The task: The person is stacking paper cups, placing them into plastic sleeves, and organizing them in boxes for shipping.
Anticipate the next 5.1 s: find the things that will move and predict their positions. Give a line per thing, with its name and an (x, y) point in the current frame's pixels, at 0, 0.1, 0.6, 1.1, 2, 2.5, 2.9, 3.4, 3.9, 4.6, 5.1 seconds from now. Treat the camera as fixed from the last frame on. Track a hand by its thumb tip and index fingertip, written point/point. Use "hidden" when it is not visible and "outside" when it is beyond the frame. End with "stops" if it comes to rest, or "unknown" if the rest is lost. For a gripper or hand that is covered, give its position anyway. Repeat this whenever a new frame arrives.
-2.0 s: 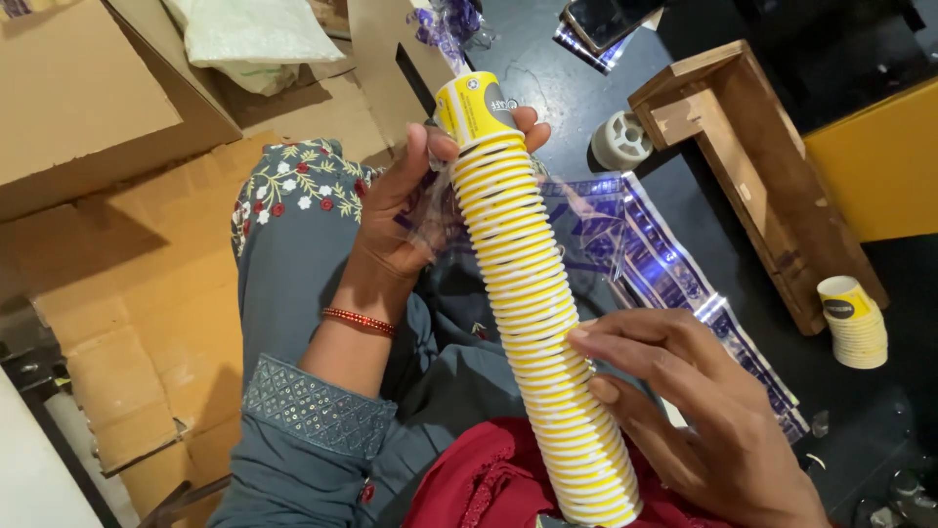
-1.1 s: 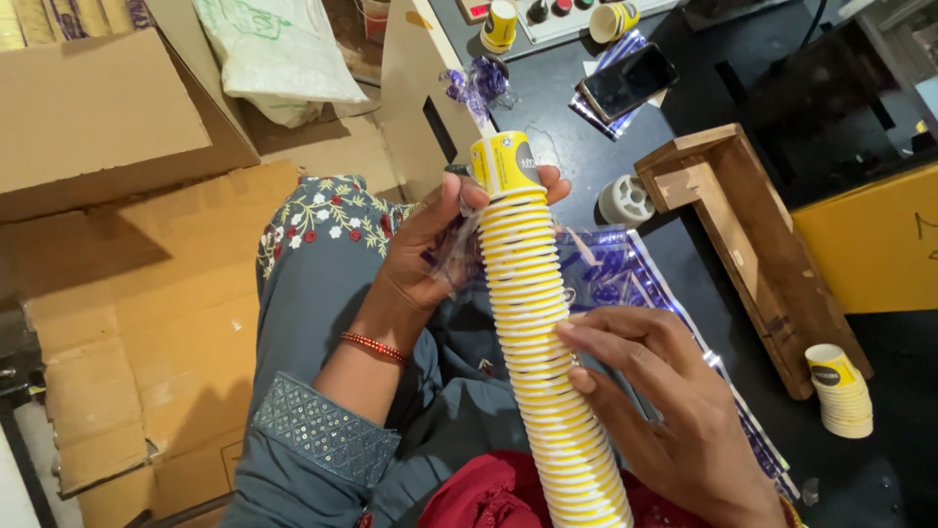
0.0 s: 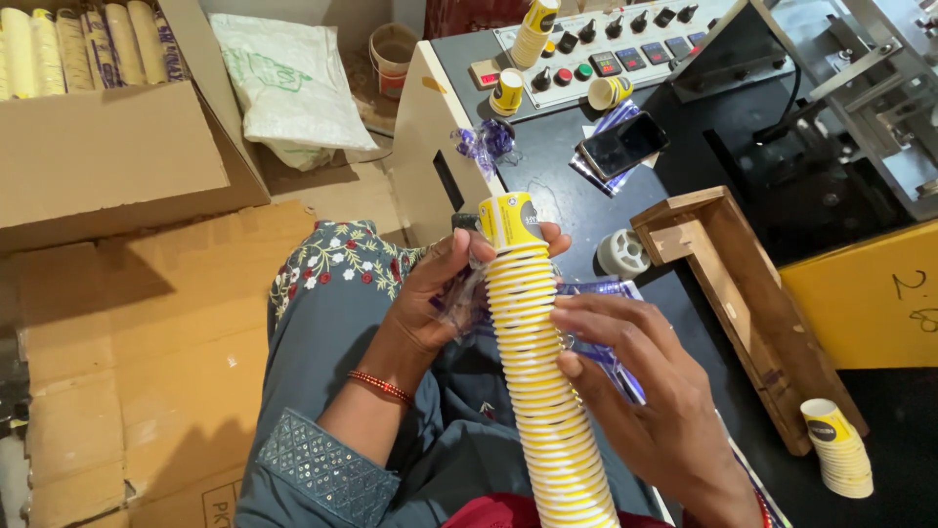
long stack of yellow paper cups: (538, 370) (539, 370) (544, 366) (544, 369) (517, 370) (533, 382) (543, 388) (563, 398) (570, 392) (604, 365) (611, 374)
clear plastic sleeve with purple print: (564, 311) (564, 311) (476, 297) (474, 300) (570, 327) (578, 338) (589, 337) (602, 339) (597, 340) (523, 313) (551, 216)
short stack of yellow paper cups: (838, 449) (838, 449) (838, 449) (838, 449) (925, 469) (900, 487) (910, 496) outside stops
small bunch of yellow paper cups: hidden hidden hidden hidden (840, 416) (831, 428) (824, 415) (816, 393) (808, 324) (618, 218) (618, 217)
left hand: (452, 232)/(491, 256) (453, 233)/(488, 253) (454, 232)/(491, 254) (450, 234)/(497, 258) (431, 247)/(454, 275) (452, 255)/(480, 284) (461, 255)/(491, 279) (479, 261)/(515, 279) (487, 257)/(525, 274) (509, 251)/(536, 264) (591, 153)/(599, 133)
right hand: (563, 361)/(562, 314) (559, 354)/(555, 306) (557, 330)/(555, 281) (552, 323)/(554, 282) (799, 395)/(825, 384) (810, 432)/(853, 431) (800, 423)/(845, 413) (792, 400)/(838, 379) (796, 328)/(835, 302) (643, 211)/(605, 195) (658, 237)/(600, 220)

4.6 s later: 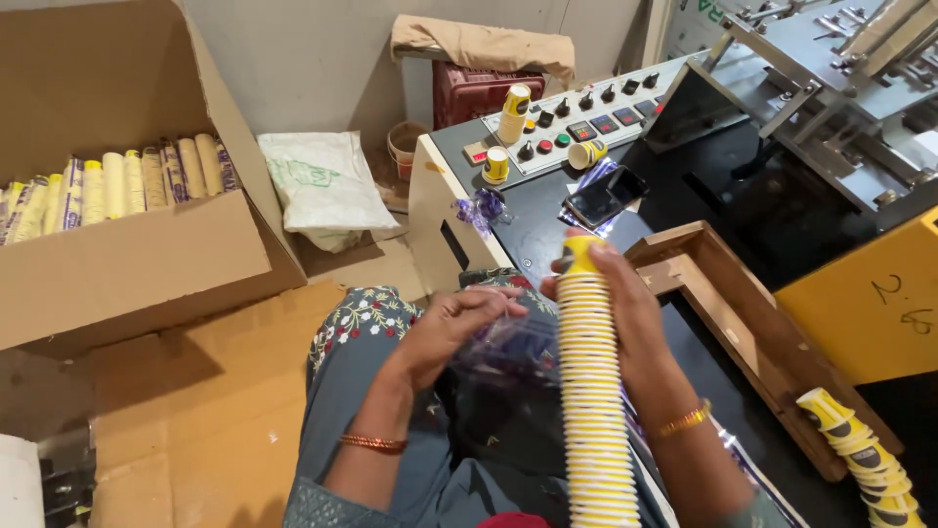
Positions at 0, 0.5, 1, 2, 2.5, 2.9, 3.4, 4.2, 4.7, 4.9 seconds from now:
long stack of yellow paper cups: (591, 389) (584, 386) (595, 384) (556, 419) (508, 410) (569, 355) (704, 410) (630, 395) (606, 455) (609, 457)
clear plastic sleeve with purple print: (513, 349) (520, 259) (546, 266) (528, 388) (593, 443) (616, 367) (688, 410) (623, 395) (602, 447) (606, 449)
left hand: (494, 295)/(520, 305) (542, 206)/(549, 190) (575, 171)/(575, 143) (647, 485)/(660, 451) (652, 484)/(665, 415) (583, 373)/(584, 290) (567, 281)/(592, 285) (594, 374)/(573, 345) (556, 347)/(551, 318) (559, 346)/(554, 334)
right hand: (599, 248)/(570, 240) (600, 262)/(559, 257) (605, 273)/(572, 273) (649, 478)/(641, 422) (615, 449)/(615, 419) (634, 415)/(637, 403) (635, 262)/(622, 255) (616, 357)/(613, 356) (607, 363)/(593, 331) (601, 337)/(590, 300)

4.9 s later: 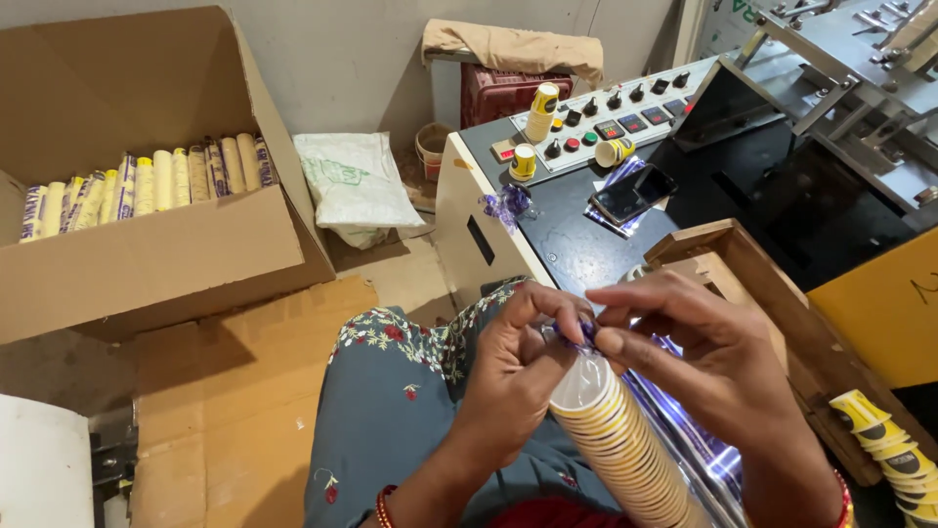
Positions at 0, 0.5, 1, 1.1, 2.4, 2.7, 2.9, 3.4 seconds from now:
long stack of yellow paper cups: (623, 447) (616, 452) (624, 454) (611, 451) outside (81, 195) hidden hidden
clear plastic sleeve with purple print: (620, 440) (613, 444) (620, 449) (608, 445) outside (81, 195) hidden hidden
short stack of yellow paper cups: (888, 447) (888, 447) (888, 447) (888, 447) (888, 447) (888, 447) (888, 447) (876, 476)
left hand: (576, 338)/(571, 325) (577, 353)/(566, 335) (588, 360)/(580, 342) (577, 360)/(571, 339) (90, 216)/(13, 196) (446, 323)/(438, 305) (608, 461)/(614, 444) (610, 462)/(616, 450)
right hand: (618, 330)/(608, 294) (619, 323)/(623, 307) (608, 353)/(627, 304) (633, 328)/(642, 291) unknown

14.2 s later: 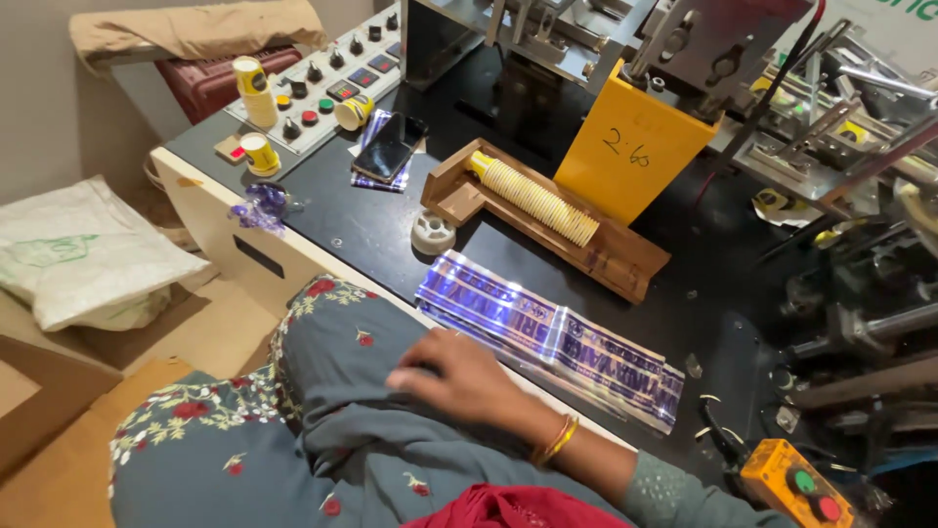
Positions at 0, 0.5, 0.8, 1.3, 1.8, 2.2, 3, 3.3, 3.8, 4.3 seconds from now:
left hand: (305, 457)/(235, 351) outside outside (260, 406)/(219, 374) (382, 414)/(371, 406) (438, 362)/(430, 362) (478, 366)/(479, 362) (489, 395)/(476, 400) (495, 401)/(475, 414) (484, 392)/(475, 393)
right hand: (398, 374)/(403, 364) (348, 447)/(369, 420) outside/(415, 504) (614, 465)/(641, 432) (671, 458)/(708, 430) (688, 487)/(727, 460) outside outside (715, 487)/(722, 480) (734, 300)/(738, 296)

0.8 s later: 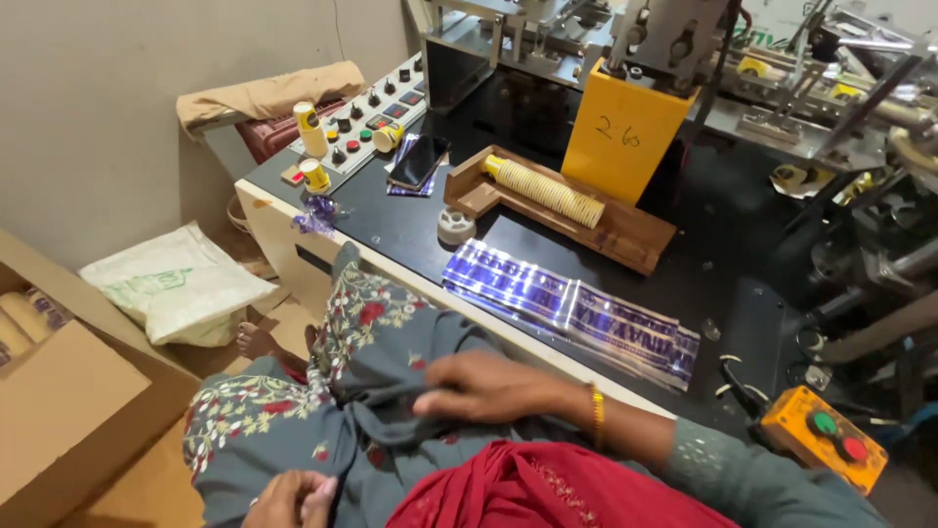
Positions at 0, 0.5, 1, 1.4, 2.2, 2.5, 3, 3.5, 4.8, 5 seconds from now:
left hand: (327, 479)/(317, 485) (323, 326)/(292, 304) (420, 341)/(412, 342) (469, 310)/(463, 314) (504, 312)/(505, 309) (514, 331)/(504, 341) (519, 337)/(504, 355) (509, 331)/(502, 336) unknown
right hand: (425, 419)/(450, 411) (639, 401)/(664, 370) (711, 417)/(747, 387) (726, 437)/(764, 407) outside outside (764, 450)/(773, 445) (742, 237)/(748, 235) outside outside

